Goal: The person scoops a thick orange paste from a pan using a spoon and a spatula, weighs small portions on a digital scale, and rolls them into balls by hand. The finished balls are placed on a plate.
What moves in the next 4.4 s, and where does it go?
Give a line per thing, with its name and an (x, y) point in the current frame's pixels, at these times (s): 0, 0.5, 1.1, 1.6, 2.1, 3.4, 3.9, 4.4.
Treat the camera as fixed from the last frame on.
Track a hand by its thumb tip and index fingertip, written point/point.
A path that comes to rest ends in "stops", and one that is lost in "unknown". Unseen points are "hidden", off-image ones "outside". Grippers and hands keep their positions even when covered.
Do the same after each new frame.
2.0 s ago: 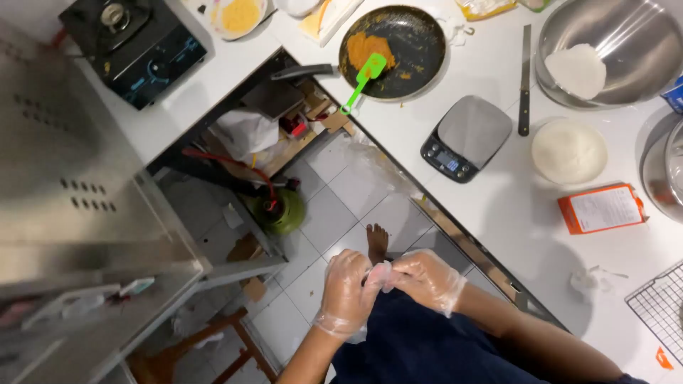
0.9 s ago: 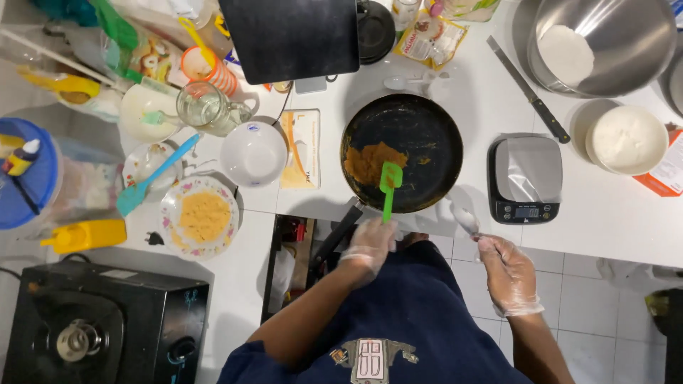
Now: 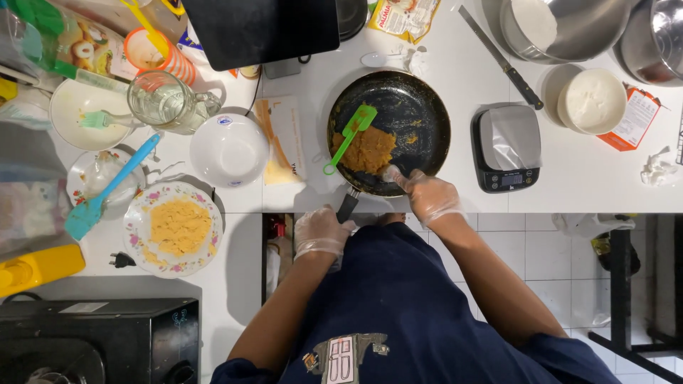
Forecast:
green spatula: (355, 128) (355, 128) (355, 128) (355, 128) (355, 128) (354, 124) (393, 114) (376, 153)
metal spoon: (398, 178) (409, 173) (413, 175) (422, 171) (429, 139) (463, 150) stops
left hand: (356, 220)/(331, 222) (327, 204)/(315, 208) (356, 194)/(339, 176) (320, 212)/(309, 213) (320, 213)/(310, 214) (332, 220)/(316, 220) (333, 220)/(316, 218) (332, 225)/(315, 224)
right hand: (419, 188)/(401, 181) (429, 184)/(406, 169) (440, 188)/(413, 176) (447, 183)/(420, 170) (454, 153)/(437, 137) (339, 165)/(332, 167) (421, 127)/(401, 103) (379, 156)/(402, 147)

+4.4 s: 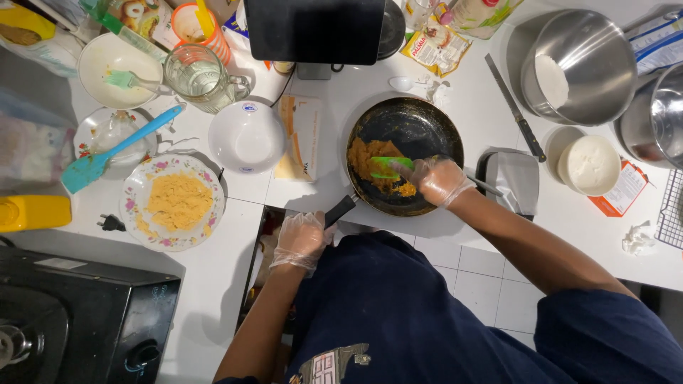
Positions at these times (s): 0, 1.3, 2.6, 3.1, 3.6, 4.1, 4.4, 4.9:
green spatula: (398, 169) (391, 167) (408, 147) (426, 143) (407, 153) (408, 187) (371, 149) (375, 172)
left hand: (334, 231)/(318, 227) (338, 231)/(319, 229) (341, 225)/(322, 229) (344, 227)/(322, 230) (342, 226)/(321, 230) (343, 222)/(322, 226) stops
right hand: (396, 173)/(420, 169) (410, 185)/(416, 186) (420, 164)/(407, 147) (433, 155)/(420, 138) (431, 176)/(407, 175) (440, 190)/(404, 187) (403, 161)/(374, 149) (402, 184)/(378, 177)

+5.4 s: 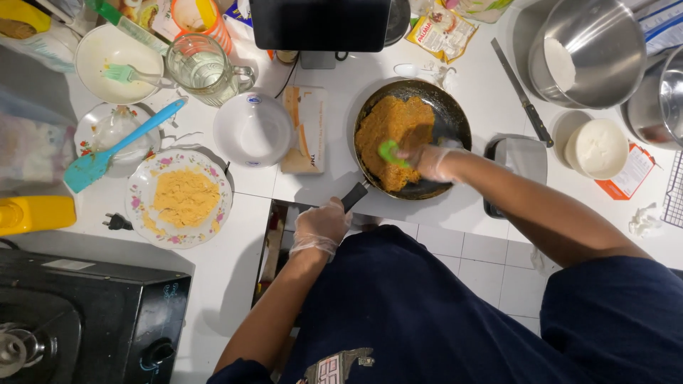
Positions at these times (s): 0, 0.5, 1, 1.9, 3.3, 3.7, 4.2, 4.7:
green spatula: (398, 156) (441, 154) (437, 182) (395, 155) stops
metal spoon: (452, 146) (452, 146) (452, 146) (484, 155) (470, 174) (505, 171) (483, 173) (487, 164)
small portion of orange paste: hidden hidden hidden hidden hidden (465, 169) (458, 162) (441, 153)
left hand: (354, 211)/(332, 217) (355, 214)/(333, 221) (360, 212)/(335, 218) (350, 211)/(325, 212) (351, 211)/(328, 188) (444, 155)/(461, 142) (434, 146)/(446, 150) (425, 142)/(438, 147)
right hand: (410, 163)/(396, 157) (456, 149)/(449, 153) (451, 188)/(438, 177) (471, 152)/(474, 147) (504, 172)/(498, 174) (559, 166)/(543, 172) (492, 209)/(496, 201) (533, 185)/(518, 185)

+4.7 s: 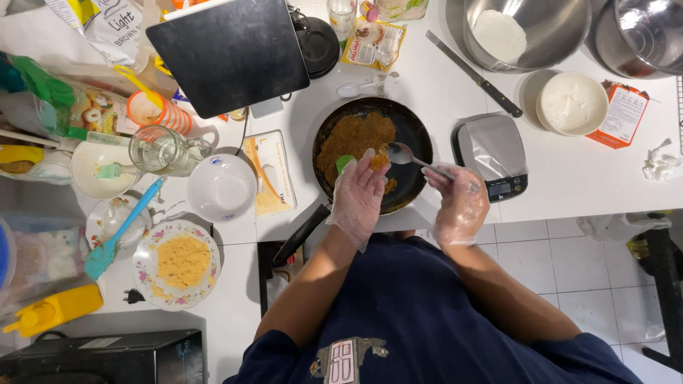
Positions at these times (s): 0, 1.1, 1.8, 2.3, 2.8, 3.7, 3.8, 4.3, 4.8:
metal spoon: (418, 161) (401, 158) stops
small portion of orange paste: (378, 161) (387, 177) (416, 184) (522, 136) (503, 147) stops
left hand: (353, 158)/(371, 158) (381, 178)/(380, 166) (420, 183)/(414, 174) (419, 153)/(416, 149) (386, 161)/(384, 154) (372, 154)/(378, 151) (377, 154)/(383, 149) (446, 167)/(440, 164) (455, 167)/(448, 164)
right hand: (457, 172)/(444, 176) (382, 188)/(385, 160) (414, 184)/(414, 176) (520, 139)/(515, 132) (524, 138)/(519, 127) (578, 168)/(577, 157) (570, 165)/(568, 155) (459, 169)/(463, 153) (462, 162)/(463, 159)

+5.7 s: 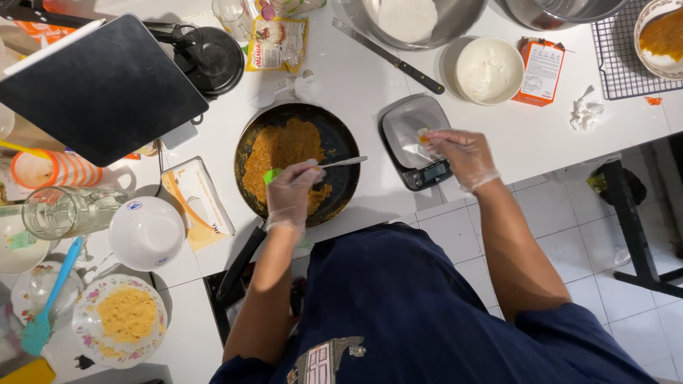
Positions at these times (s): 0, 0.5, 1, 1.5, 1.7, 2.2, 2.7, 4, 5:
left hand: (320, 170)/(317, 165) (294, 180)/(288, 172) (286, 184)/(283, 166) (288, 179)/(285, 171) (282, 178)/(281, 173) (275, 183)/(282, 174) (279, 194)/(287, 182) (288, 165)/(286, 172) (270, 185)/(277, 181)
right hand: (429, 141)/(423, 136) (433, 134)/(431, 132) (460, 125)/(452, 110) (499, 158)/(494, 147) (498, 159)/(495, 146) (470, 124)/(468, 106) (435, 100)/(427, 75) (439, 158)/(442, 157) (421, 134)/(412, 128)

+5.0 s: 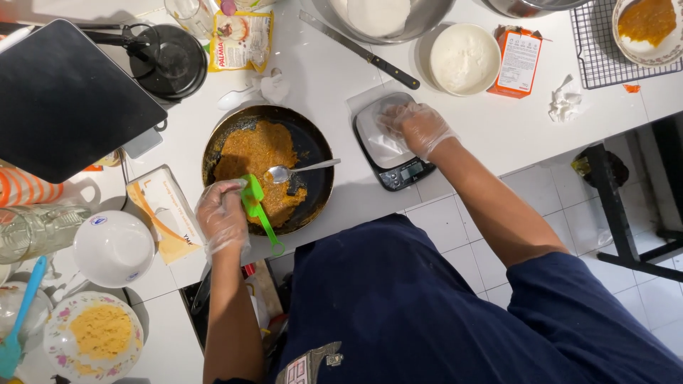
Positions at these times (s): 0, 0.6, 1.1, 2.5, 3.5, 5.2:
small portion of orange paste: hidden (403, 115) (396, 142) hidden hidden outside
left hand: (238, 194)/(244, 189) (243, 191)/(248, 187) (212, 189)/(275, 138) outside outside outside/(663, 376)
right hand: (396, 132)/(386, 126) (403, 115)/(392, 108) (411, 140)/(393, 128) outside outside outside

